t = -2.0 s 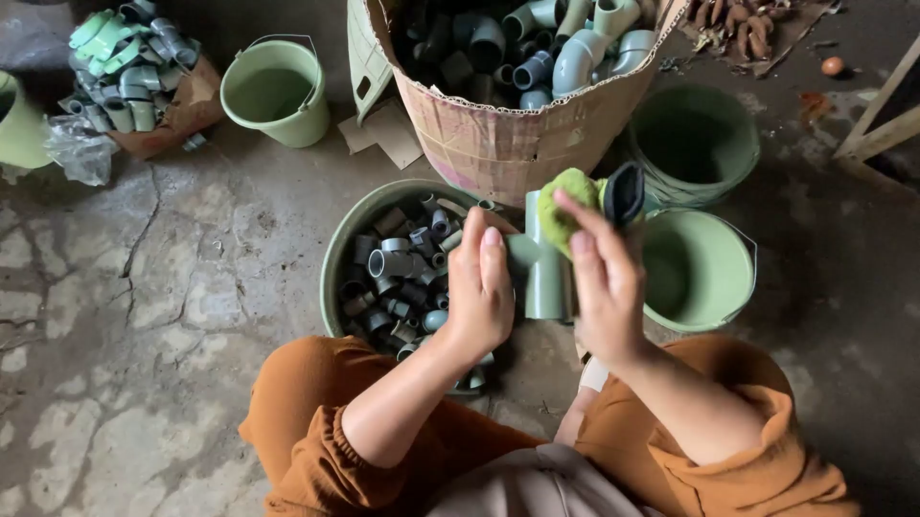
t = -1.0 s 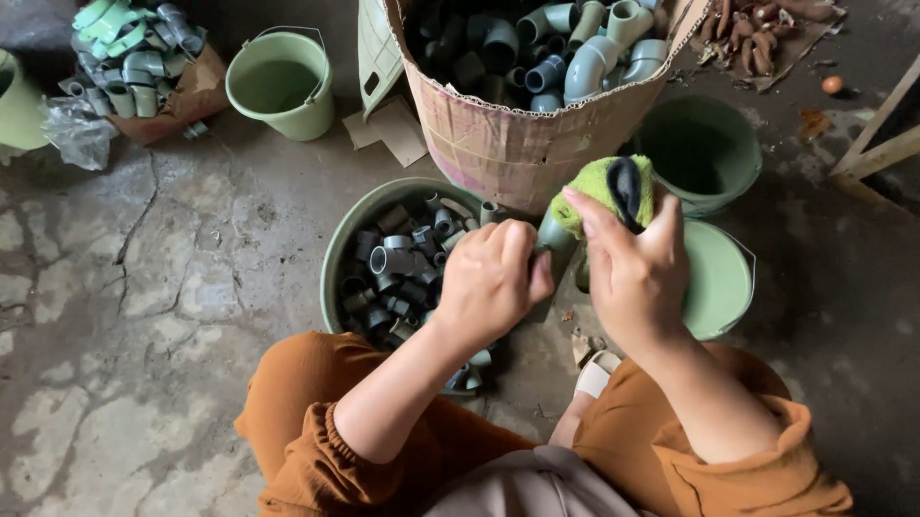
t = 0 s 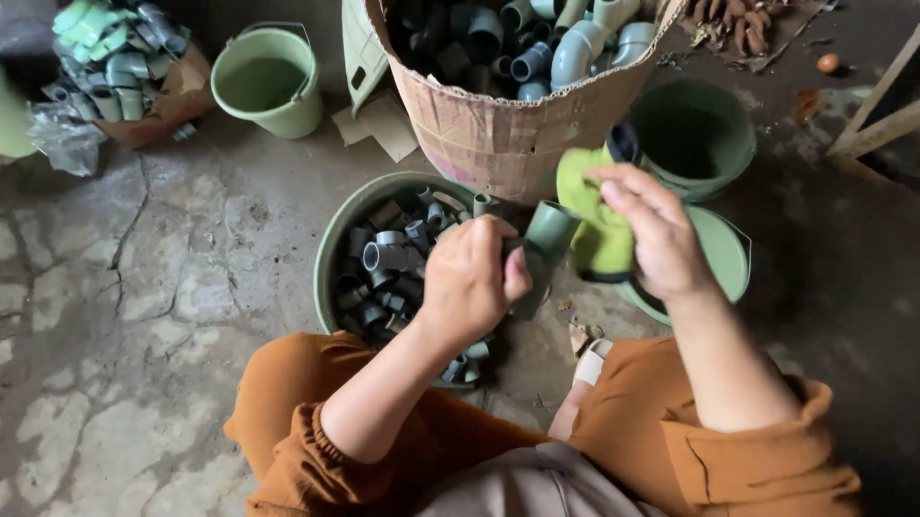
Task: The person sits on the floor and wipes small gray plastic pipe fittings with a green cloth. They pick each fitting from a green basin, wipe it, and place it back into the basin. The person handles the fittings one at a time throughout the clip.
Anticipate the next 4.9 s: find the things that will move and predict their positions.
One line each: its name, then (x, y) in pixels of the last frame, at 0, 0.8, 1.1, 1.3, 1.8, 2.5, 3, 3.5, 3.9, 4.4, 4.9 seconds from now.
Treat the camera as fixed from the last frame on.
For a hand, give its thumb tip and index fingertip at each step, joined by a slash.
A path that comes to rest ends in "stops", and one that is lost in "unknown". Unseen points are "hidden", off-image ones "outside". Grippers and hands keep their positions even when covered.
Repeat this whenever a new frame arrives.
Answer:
green cloth with black trim: (597, 213) (540, 306) (560, 208) (511, 246) (530, 289) (555, 201) (563, 297) (597, 194) (689, 141) (712, 156) (695, 177)
gray-green tee pipe fitting: (539, 251) (506, 210) (493, 191) (453, 188) (473, 211) (542, 240) (481, 209) (500, 229) (502, 23) hidden hidden
left hand: (521, 254)/(511, 236) (447, 220)/(451, 197) (505, 218)/(490, 199) (441, 187)/(451, 174) (452, 214)/(458, 196) (557, 274)/(521, 218) (456, 185)/(483, 184) (475, 195)/(512, 212) outside/(495, 5) (562, 228)/(564, 241) (492, 335)/(492, 332)
right hand: (610, 185)/(596, 165) (535, 236)/(513, 232) (522, 241)/(549, 211) (497, 272)/(486, 247) (517, 242)/(514, 250) (556, 221)/(535, 220) (556, 242)/(534, 252) (618, 164)/(603, 152) (706, 129)/(712, 139) (735, 133)/(732, 134) (723, 132)/(700, 122)

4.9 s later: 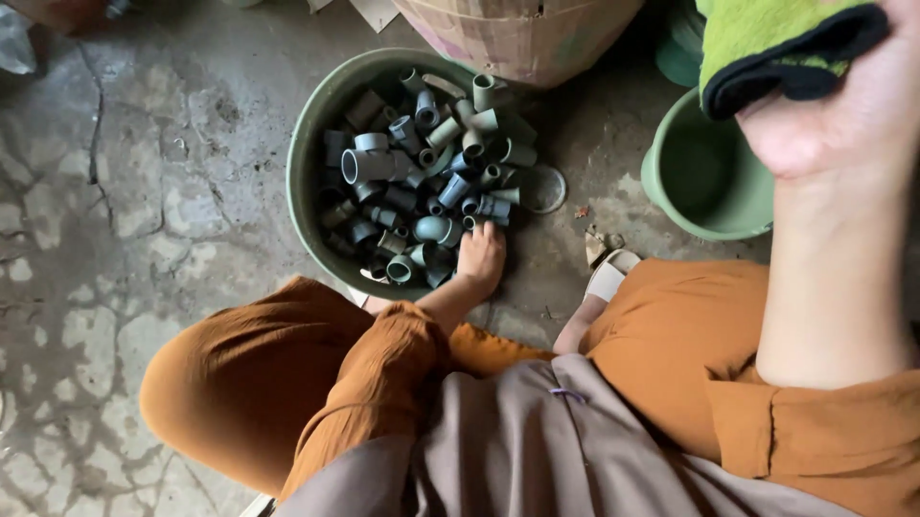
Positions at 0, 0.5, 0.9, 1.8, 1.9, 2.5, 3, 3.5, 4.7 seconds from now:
green cloth with black trim: (783, 50) (789, 34) (783, 30) (569, 78) (565, 82) (545, 105) (624, 180) (631, 175) (557, 108)
blue-gray reducer pipe fitting: (493, 208) (512, 194) (530, 181) (506, 157) (468, 132) (490, 216) (554, 177) (530, 151) (482, 90)
left hand: (498, 243)/(498, 240) (490, 204)/(489, 198) (522, 202)/(508, 177) (543, 174)/(510, 121) (525, 153)/(486, 94) (525, 236)/(490, 184) (541, 219)/(528, 194) (542, 195)/(480, 159) (496, 143)/(468, 108)
right hand: outside outside outside (554, 149)/(525, 108) (555, 141)/(517, 119) (546, 160)/(519, 111) (614, 74)/(565, 102) (634, 69)/(590, 76) (545, 156)/(547, 89)

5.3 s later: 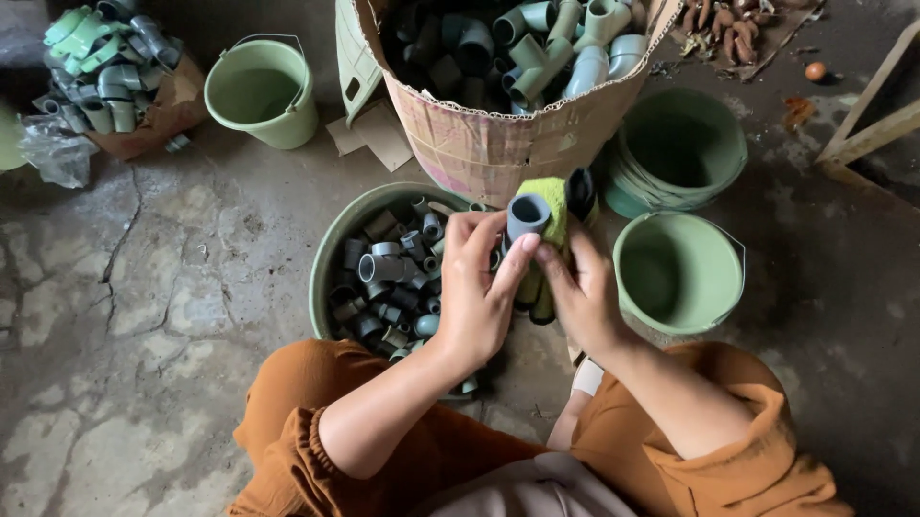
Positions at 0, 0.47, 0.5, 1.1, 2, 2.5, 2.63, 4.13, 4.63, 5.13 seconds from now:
green cloth with black trim: (553, 215) (557, 227) (555, 227) (541, 223) (534, 225) (499, 231) (525, 218) (719, 187) (734, 201) (746, 187)
blue-gray reducer pipe fitting: (528, 220) (517, 226) (516, 226) (557, 245) (480, 230) (460, 226) (456, 221) hidden hidden hidden
left hand: (531, 241)/(516, 216) (539, 244)/(513, 224) (545, 249)/(512, 225) (561, 268)/(546, 233) (484, 218)/(496, 231) (441, 204)/(466, 217) (437, 193)/(462, 200) (624, 312)/(616, 318) (510, 337)/(509, 334) (511, 272)/(509, 263)
right hand: (533, 240)/(542, 207) (549, 217)/(545, 221) (549, 220)/(545, 223) (566, 223)/(550, 207) (517, 260)/(507, 217) (496, 268)/(500, 255) (516, 253)/(521, 239) (744, 135)/(748, 141) (779, 169)/(750, 152) (787, 176)/(762, 148)

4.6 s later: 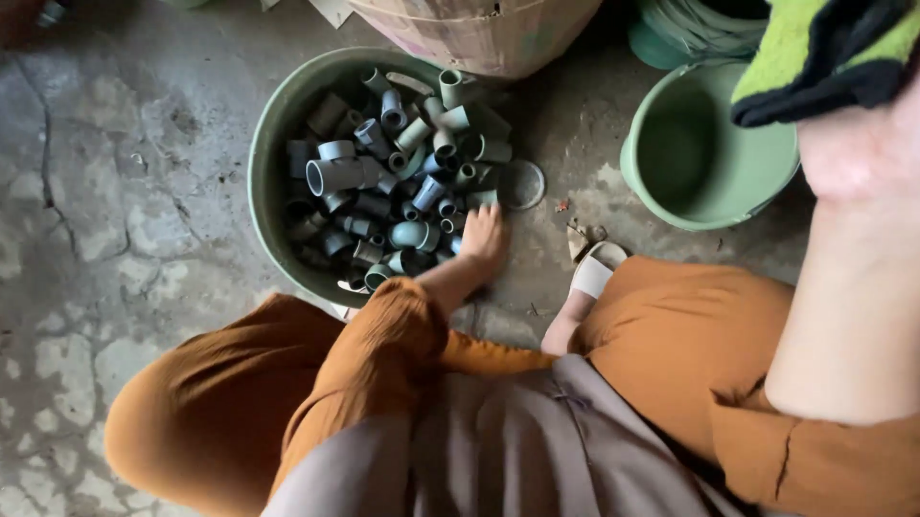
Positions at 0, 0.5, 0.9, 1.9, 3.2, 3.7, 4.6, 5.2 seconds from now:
green cloth with black trim: (827, 57) (860, 34) (839, 15) (383, 148) (517, 106) (504, 38) (481, 66) (494, 80)
gray-green straight pipe coupling: (493, 149) (493, 137) (492, 125) (362, 68) (351, 57) (500, 154) (439, 158) (438, 160)
left hand: (503, 233)/(503, 228) (503, 154)/(501, 141) (503, 156)/(502, 155) (343, 109)/(373, 65) (318, 98)/(329, 48) (483, 214)/(454, 121) (488, 214)/(438, 127) (482, 215)/(434, 143)
right hand: outside outside outside (391, 209)/(343, 163) (485, 159)/(464, 115) (597, 73)/(571, 37) (506, 121)/(492, 53) (489, 128)/(478, 62)

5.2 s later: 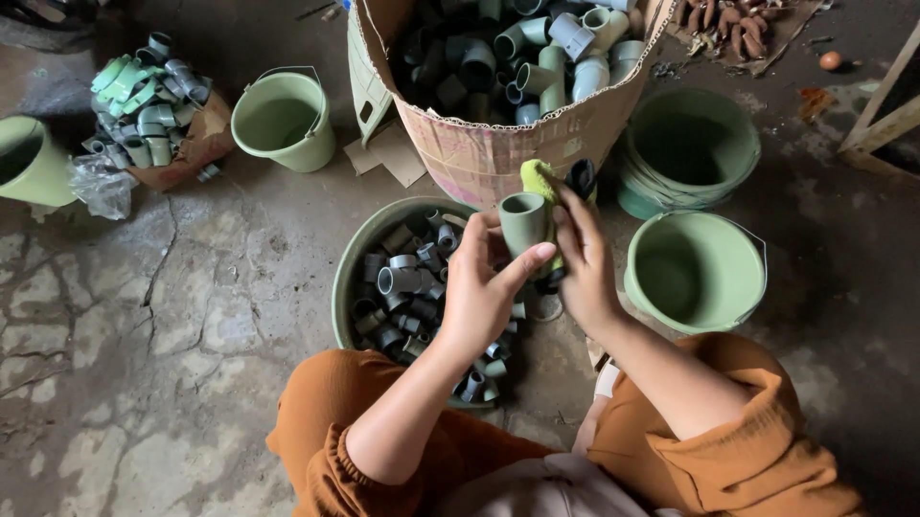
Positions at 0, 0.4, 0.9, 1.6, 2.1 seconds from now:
green cloth with black trim: (553, 190) (539, 212) (527, 223) (536, 187) (543, 216)
gray-green straight pipe coupling: (523, 227) (507, 222) (487, 216) (533, 222) (490, 218)
left hand: (552, 249)/(520, 221) (501, 216)/(515, 193) (454, 207)/(485, 200) (540, 239)/(513, 213) (509, 228)/(477, 214)
right hand: (551, 212)/(544, 182) (548, 229)/(540, 196) (527, 252)/(503, 237) (565, 214)/(551, 191) (519, 241)/(508, 209)

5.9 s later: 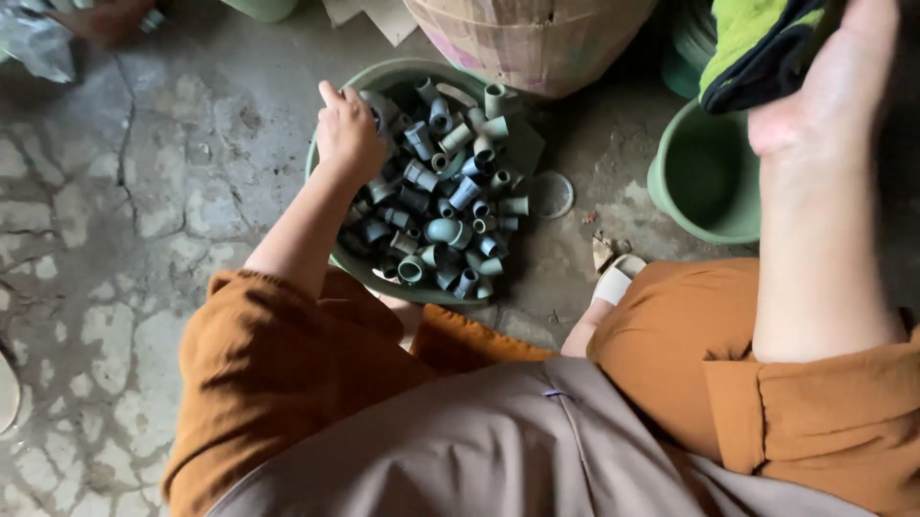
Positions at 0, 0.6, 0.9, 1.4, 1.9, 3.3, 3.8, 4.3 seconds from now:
green cloth with black trim: hidden (638, 38) (595, 59) (511, 77) (524, 87) (599, 163) (512, 90) (563, 69)
large gray tee pipe fitting: (374, 112) (541, 17) (447, 49) (430, 23) (437, 34) (475, 99) (429, 43) (479, 107)
left hand: (390, 146)/(356, 108) (536, 70)/outside outside (437, 6)/outside (429, 3)/outside (434, 82)/outside (372, 2)/outside (384, 18)/(450, 10)

